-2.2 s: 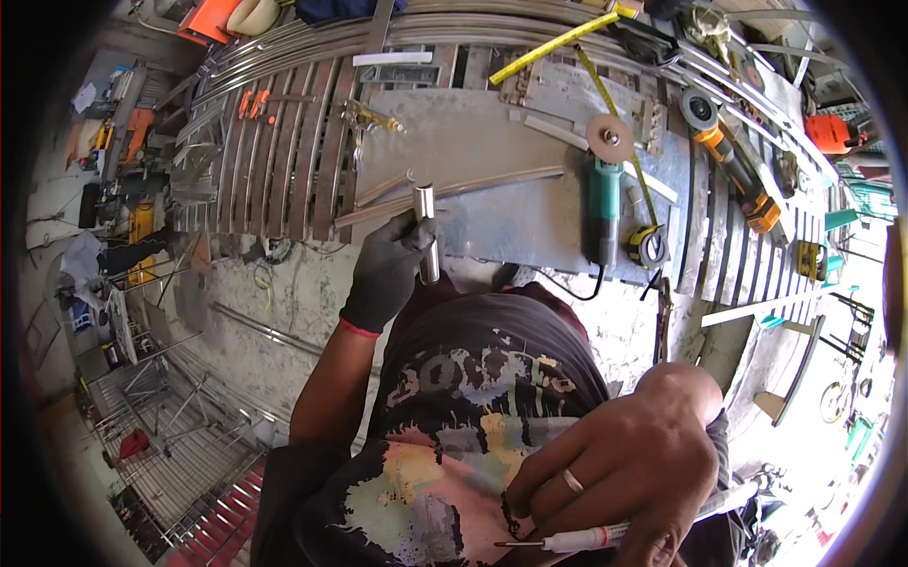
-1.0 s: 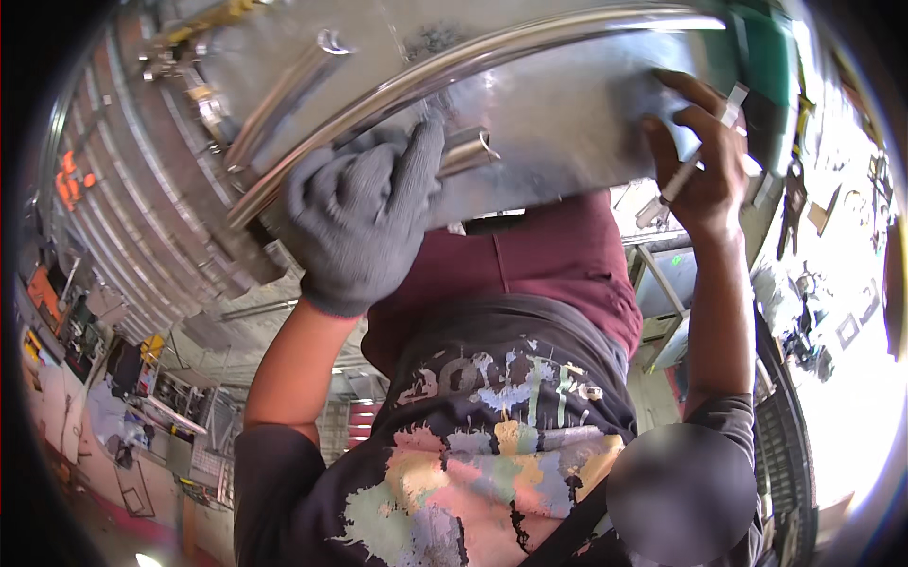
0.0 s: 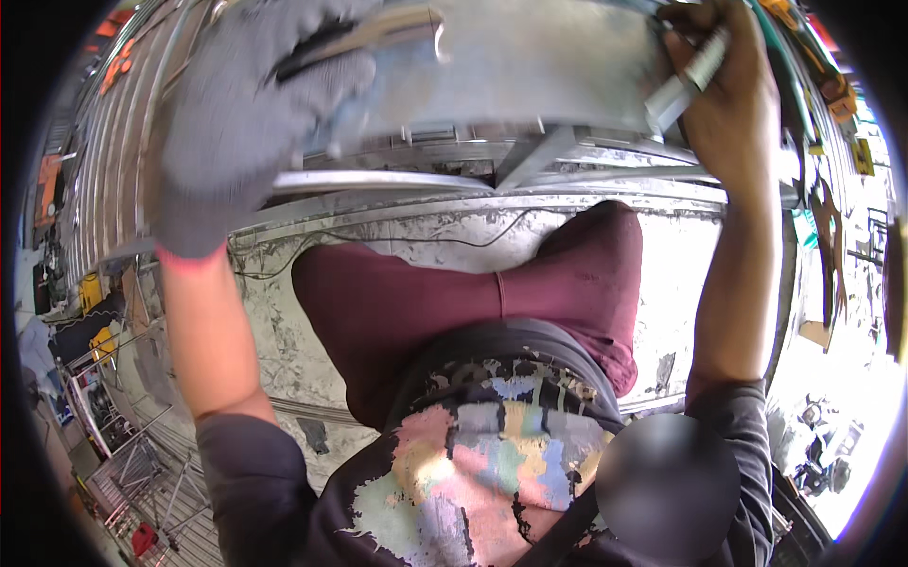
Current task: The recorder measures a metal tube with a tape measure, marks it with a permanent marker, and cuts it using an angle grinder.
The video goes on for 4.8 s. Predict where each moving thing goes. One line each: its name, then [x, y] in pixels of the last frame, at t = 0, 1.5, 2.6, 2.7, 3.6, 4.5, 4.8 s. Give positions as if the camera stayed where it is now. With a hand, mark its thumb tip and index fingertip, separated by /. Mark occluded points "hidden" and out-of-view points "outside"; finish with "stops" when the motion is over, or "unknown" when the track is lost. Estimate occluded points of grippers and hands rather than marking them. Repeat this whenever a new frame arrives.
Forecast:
short notched steel tube: [355, 38] outside outside outside [441, 3] outside outside
white permanent marker: [690, 79] [642, 63] [820, 138] [835, 164] [502, 229] [499, 225] [488, 225]
yellow and black tape measure: [812, 129] [812, 129] [819, 124] [831, 144] [496, 206] [494, 212] [487, 212]
left hand: [356, 57]/[350, 9] outside [481, 17]/outside [476, 18]/outside [470, 22]/outside [478, 32]/outside [450, 40]/outside
right hand: [675, 30]/[687, 10] [648, 40]/[663, 32] [808, 115]/[835, 140] [823, 128]/[840, 156] [473, 216]/[513, 204] [475, 216]/[507, 204] [462, 216]/[504, 204]

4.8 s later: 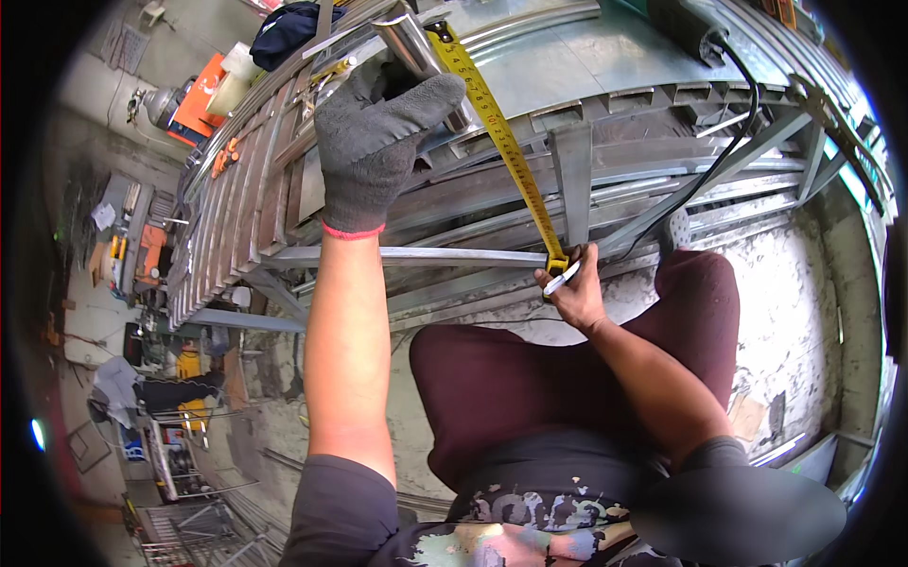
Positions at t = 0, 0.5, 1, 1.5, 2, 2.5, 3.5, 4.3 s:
short notched steel tube: [427, 71] [409, 66] [415, 62] [459, 44] [450, 41] [453, 42] [454, 47] [474, 75]
white permanent marker: [562, 278] [548, 276] [544, 275] [559, 264] [559, 262] [560, 261] [555, 259] [555, 255]
left hand: [449, 98]/[448, 71] [429, 84]/[420, 55] [440, 90]/[425, 58] [480, 70]/[465, 50] [465, 65]/[464, 35] [470, 89]/[481, 47] [472, 100]/[497, 59] [505, 71]/[513, 29]
right hand: [536, 273]/[572, 256] [517, 278]/[558, 254] [515, 275]/[555, 253] [527, 259]/[572, 247] [530, 259]/[574, 245] [530, 258]/[574, 245] stops

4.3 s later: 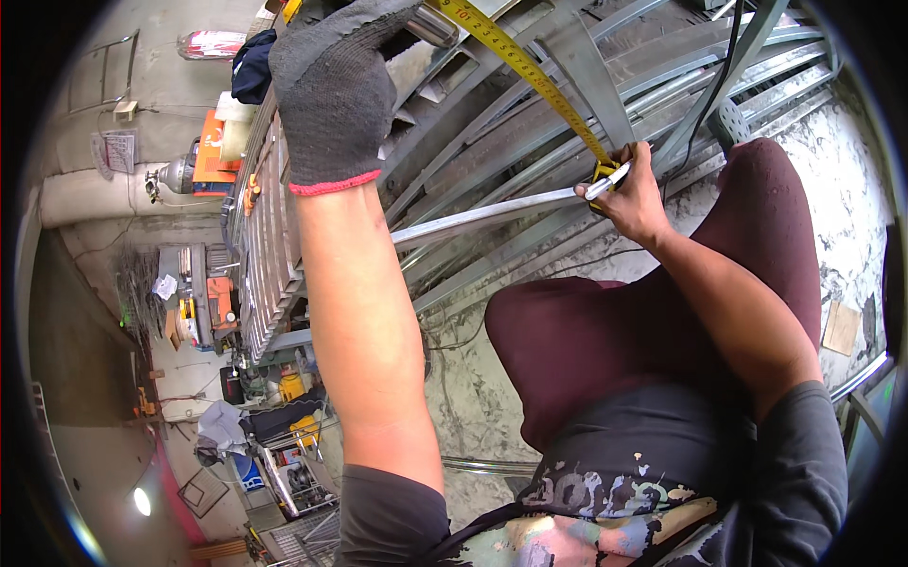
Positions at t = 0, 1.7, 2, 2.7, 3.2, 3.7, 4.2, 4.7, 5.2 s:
short notched steel tube: [414, 20] [362, 63] [343, 69] [414, 38] [421, 83] [395, 69] stops
white permanent marker: [609, 181] [662, 234] hidden hidden hidden hidden outside outside outside
yellow and black tape measure: [606, 176] [642, 231] [861, 152] hidden hidden outside outside outside outside
left hand: outside [367, 54]/[398, 47] [342, 59]/[371, 21] [415, 27]/[452, 20] [422, 103]/[423, 52] [344, 131]/[301, 75] [384, 86]/[373, 54] [392, 87]/[382, 71] [398, 80]/[389, 76]
right hand: [578, 186]/[621, 159] [613, 241]/[657, 196] unknown

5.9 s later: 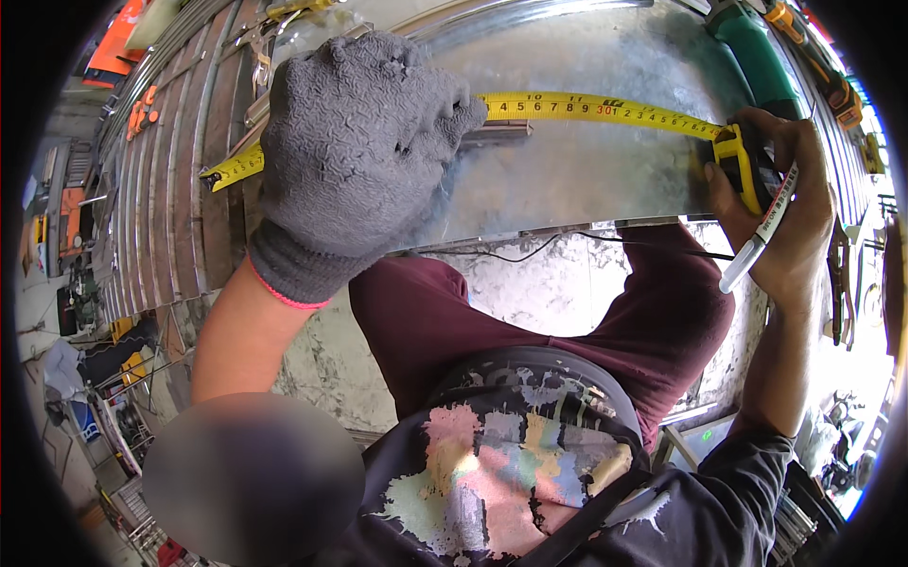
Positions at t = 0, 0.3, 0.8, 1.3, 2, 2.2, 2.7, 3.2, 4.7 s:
white permanent marker: [762, 232] [764, 231] [746, 287] [666, 282] [624, 266] [629, 264] [652, 254] [654, 251] [644, 250]
left hand: [452, 112]/[449, 91] [452, 114]/[454, 90] [459, 112]/[446, 91] [457, 114]/[455, 87] [458, 123]/[459, 92] [458, 125]/[460, 95] [455, 125]/[454, 96] [462, 118]/[455, 94] [467, 117]/[470, 90]
right hand: [724, 170]/[763, 122] [718, 173]/[761, 123] [704, 190]/[771, 166] [608, 224]/[605, 189] [564, 177]/[582, 179] [568, 170]/[590, 180] [586, 178]/[600, 173] [588, 175]/[599, 165] [579, 176]/[592, 168]

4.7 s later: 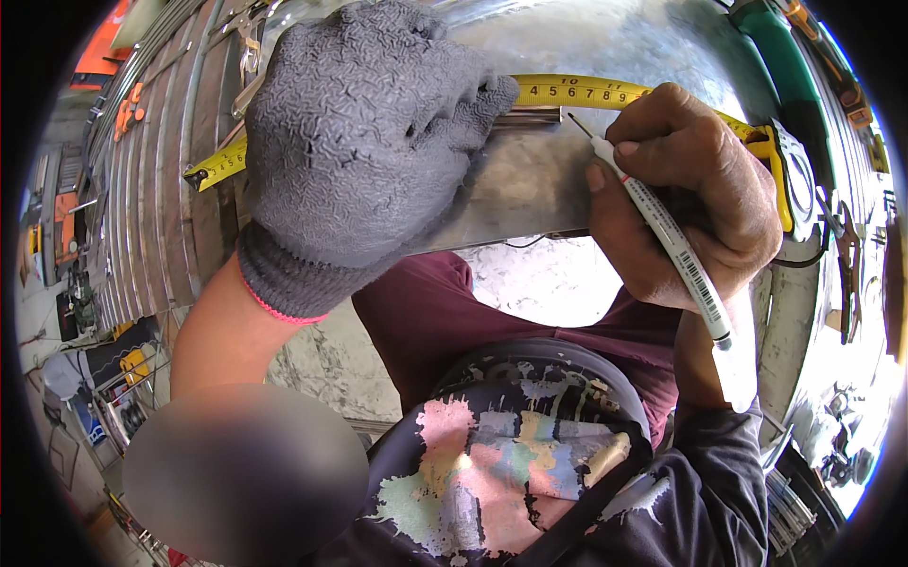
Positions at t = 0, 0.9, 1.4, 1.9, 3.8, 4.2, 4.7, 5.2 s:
white permanent marker: [680, 254] [649, 258] [650, 258] [651, 254] [662, 254] stops
right hand: [609, 168]/[630, 163] [578, 165]/[606, 167] [576, 165]/[606, 168] [577, 160]/[608, 165] [583, 157]/[619, 168] stops

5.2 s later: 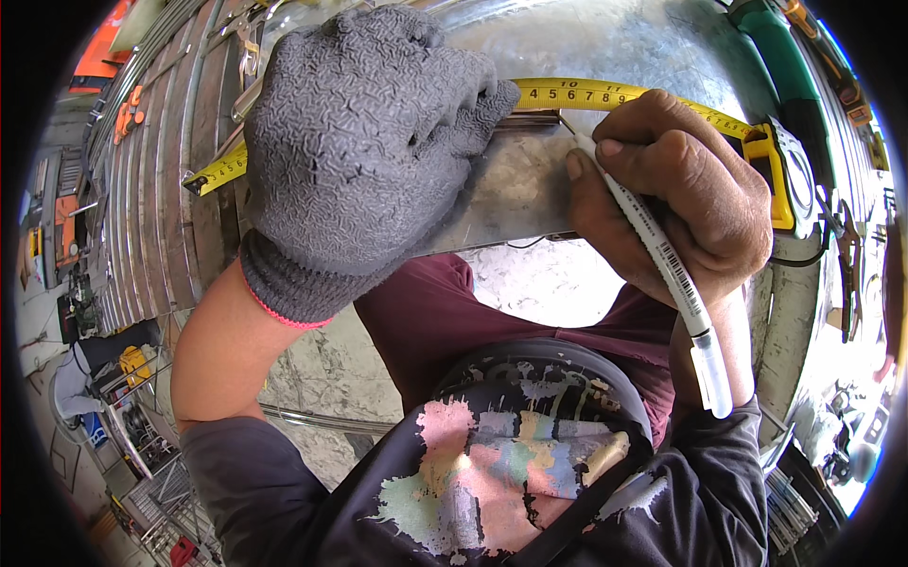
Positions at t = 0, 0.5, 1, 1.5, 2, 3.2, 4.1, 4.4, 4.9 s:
white permanent marker: [663, 258] [662, 258] [664, 258] [663, 258] [664, 256] [769, 245] hidden hidden hidden
yellow and black tape measure: [779, 177] [778, 178] [778, 178] [778, 178] [780, 178] [768, 171] hidden hidden [805, 115]
left hand: [485, 105]/[488, 69] [495, 105]/[492, 70] [496, 107]/[491, 67] [485, 106]/[485, 71] [486, 108]/[489, 70] [486, 112]/[478, 85] [390, 196]/[256, 57] [395, 155]/[323, 49] [380, 155]/[300, 59]
right hand: [578, 160]/[618, 170] [581, 160]/[617, 171] [581, 160]/[616, 172] [579, 158]/[618, 169] [583, 158]/[622, 169] [724, 177]/[792, 160] unknown

